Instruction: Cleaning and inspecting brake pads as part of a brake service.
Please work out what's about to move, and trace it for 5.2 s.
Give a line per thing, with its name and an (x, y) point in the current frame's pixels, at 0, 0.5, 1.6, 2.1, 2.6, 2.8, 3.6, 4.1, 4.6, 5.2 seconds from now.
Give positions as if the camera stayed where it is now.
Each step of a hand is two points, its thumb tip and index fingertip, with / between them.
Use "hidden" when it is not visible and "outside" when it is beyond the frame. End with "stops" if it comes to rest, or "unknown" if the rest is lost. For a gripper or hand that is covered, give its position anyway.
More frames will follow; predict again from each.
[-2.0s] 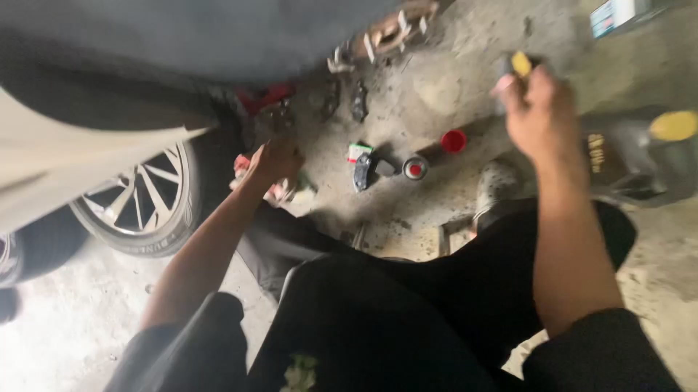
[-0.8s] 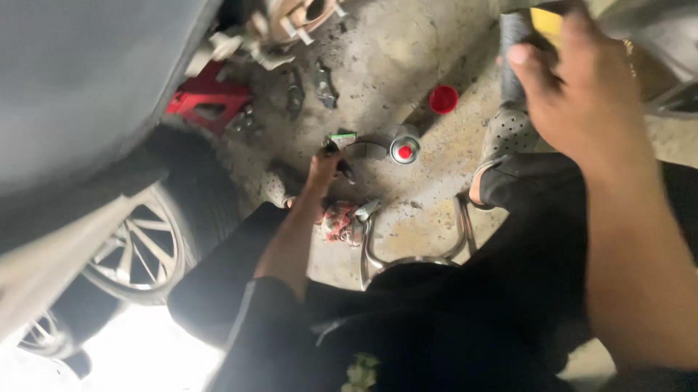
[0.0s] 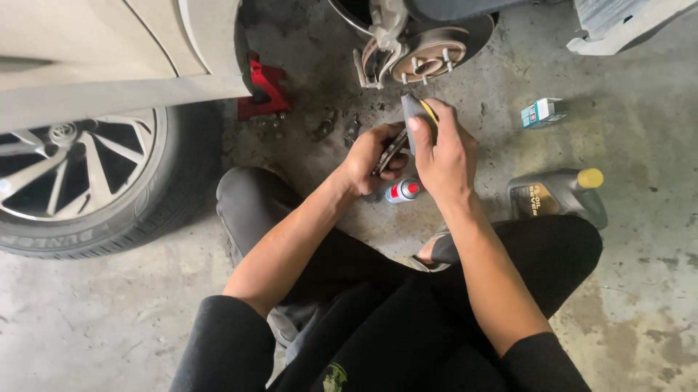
yellow sanding block with grey sandpaper: (419, 114) (416, 117) (412, 139) (434, 101) (415, 118) (427, 128) (439, 85) (431, 92) (441, 85) (431, 76)
brake pad with metal wear clip: (390, 151) (390, 141) (392, 148) (396, 150) (388, 156) (391, 150) (394, 142) (398, 139) (387, 134) (387, 130)
left hand: (394, 129)/(409, 133) (388, 116)/(404, 131) (387, 124)/(404, 140) (392, 129)/(412, 147) (388, 129)/(409, 145) (385, 129)/(406, 146) (387, 130)/(400, 142) (389, 131)/(400, 142) (377, 126)/(397, 132) (376, 130)/(396, 123)
right hand: (412, 120)/(426, 101) (410, 119)/(423, 104) (406, 141)/(416, 127) (429, 106)/(438, 96) (418, 116)/(423, 106) (424, 133)/(432, 117) (431, 86)/(437, 82) (429, 82)/(433, 87) (439, 79)/(444, 81) (425, 70)/(427, 78)

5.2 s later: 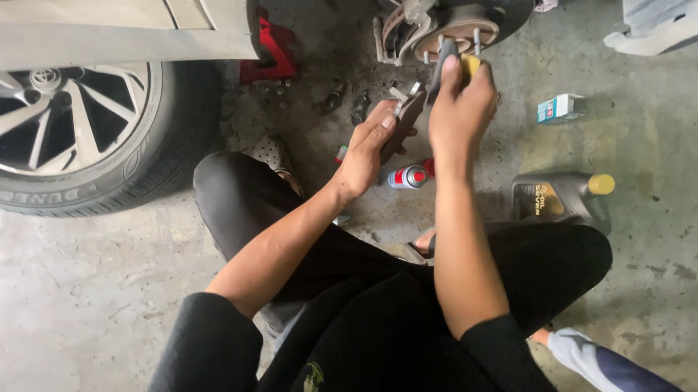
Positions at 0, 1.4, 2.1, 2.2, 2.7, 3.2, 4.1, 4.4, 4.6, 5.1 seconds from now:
yellow sanding block with grey sandpaper: (456, 68) (451, 110) (421, 113) (406, 148) (389, 172) (395, 160) (422, 156) (429, 117) (429, 159) (434, 150)
brake pad with metal wear clip: (401, 123) (388, 129) (391, 132) (389, 127) (386, 122) (386, 124) (389, 137) (392, 139) (389, 140) (390, 146)
left hand: (390, 122)/(412, 116) (384, 103)/(403, 112) (386, 102)/(407, 114) (383, 101)/(402, 117) (378, 99)/(393, 114) (374, 104)/(392, 116) (387, 110)/(402, 123) (394, 113)/(409, 121) (390, 114)/(403, 119) (391, 124)/(402, 128)
right hand: (451, 61)/(451, 69) (449, 107)/(456, 95) (420, 114)/(427, 103) (402, 152)/(411, 139) (388, 170)/(398, 157) (394, 161)/(404, 149) (422, 156)/(430, 146) (429, 117)/(437, 103) (427, 160)/(435, 147) (434, 150)/(443, 137)

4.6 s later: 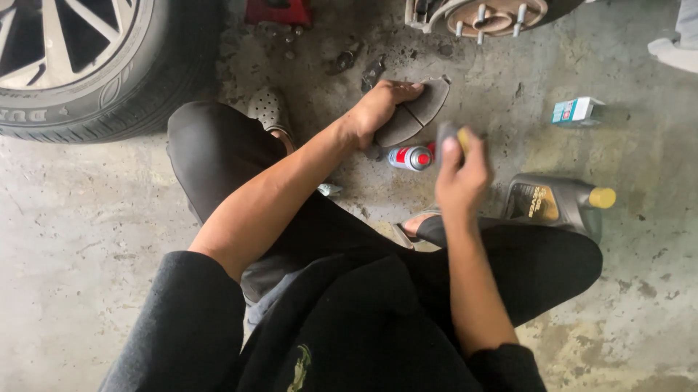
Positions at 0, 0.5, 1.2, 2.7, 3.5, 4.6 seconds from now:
yellow sanding block with grey sandpaper: (453, 142) (460, 133) (462, 144) (477, 98) (488, 108) (514, 59)
brake pad with metal wear clip: (412, 113) (411, 121) (407, 68) (395, 71) (419, 76) (435, 127)
left hand: (419, 85)/(431, 93) (418, 96)/(427, 103) (395, 54)/(406, 61) (392, 67)/(386, 68) (409, 74)/(416, 69) (427, 127)/(451, 108)
right hand: (451, 142)/(462, 130) (460, 134)/(473, 121) (461, 141)/(466, 134) (481, 89)/(489, 88) (485, 100)/(498, 90) (503, 53)/(522, 32)

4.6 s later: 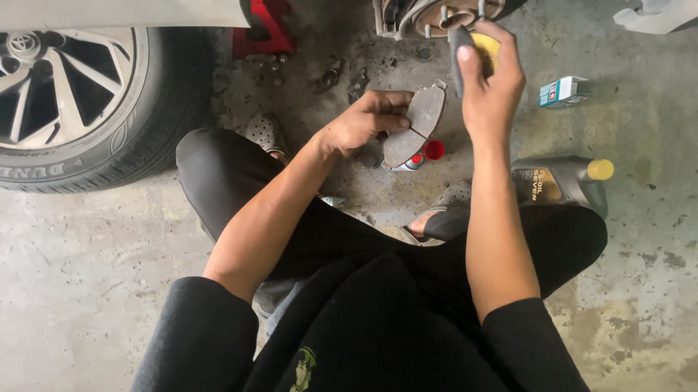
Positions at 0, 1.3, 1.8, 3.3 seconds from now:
yellow sanding block with grey sandpaper: (473, 53) (493, 108) (475, 107) (446, 100)
left hand: (407, 128)/(426, 107) (402, 133)/(421, 105) (402, 138)/(418, 112) (405, 127)/(412, 98)
right hand: (461, 49)/(477, 28) (477, 111)/(501, 84) (462, 108)/(486, 74) (440, 92)/(458, 95)

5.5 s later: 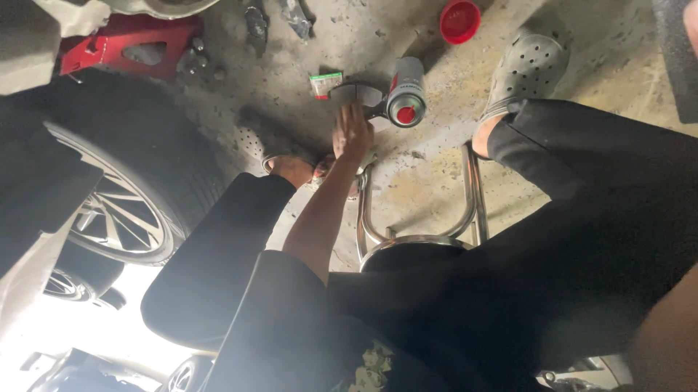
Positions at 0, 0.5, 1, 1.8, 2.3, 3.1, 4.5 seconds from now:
yellow sanding block with grey sandpaper: hidden hidden (247, 231) (193, 302) (141, 294) (114, 228) (210, 297)
grey slotted brake pad: (356, 95) (357, 87) (220, 213) (199, 220) (191, 222) (209, 203) (160, 253)
left hand: (369, 125)/(359, 100) (361, 98)/(352, 79) (204, 217)/(220, 189) (168, 216)/(196, 200) (162, 211)/(181, 205) (178, 197)/(208, 183) (122, 257)/(130, 216)

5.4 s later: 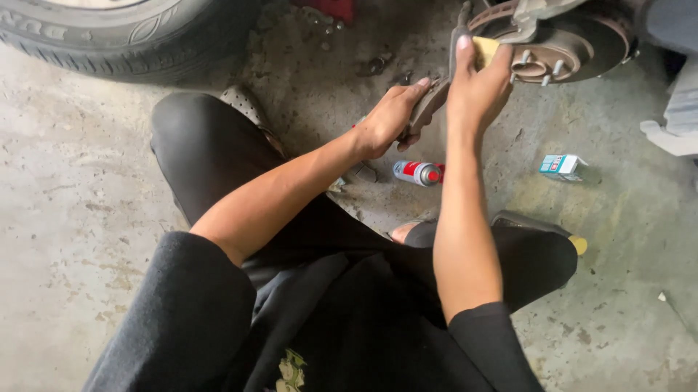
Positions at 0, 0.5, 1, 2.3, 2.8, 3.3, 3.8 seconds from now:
yellow sanding block with grey sandpaper: (473, 54) (481, 81) (464, 81) (447, 81) (458, 84) (487, 65) (497, 82)
grey slotted brake pad: (424, 111) (423, 112) (421, 118) (408, 117) (404, 109) (406, 108) (403, 115)
left hand: (420, 83)/(432, 114) (420, 76)/(431, 111) (421, 95)/(440, 82) (407, 97)/(431, 87) (398, 79)/(418, 108) (396, 83)/(416, 112) (398, 88)/(418, 118)
right hand: (462, 52)/(474, 59) (474, 57)/(483, 65) (463, 68)/(472, 74) (446, 70)/(473, 76) (458, 73)/(477, 75) (467, 56)/(491, 60) (464, 87)/(494, 78)

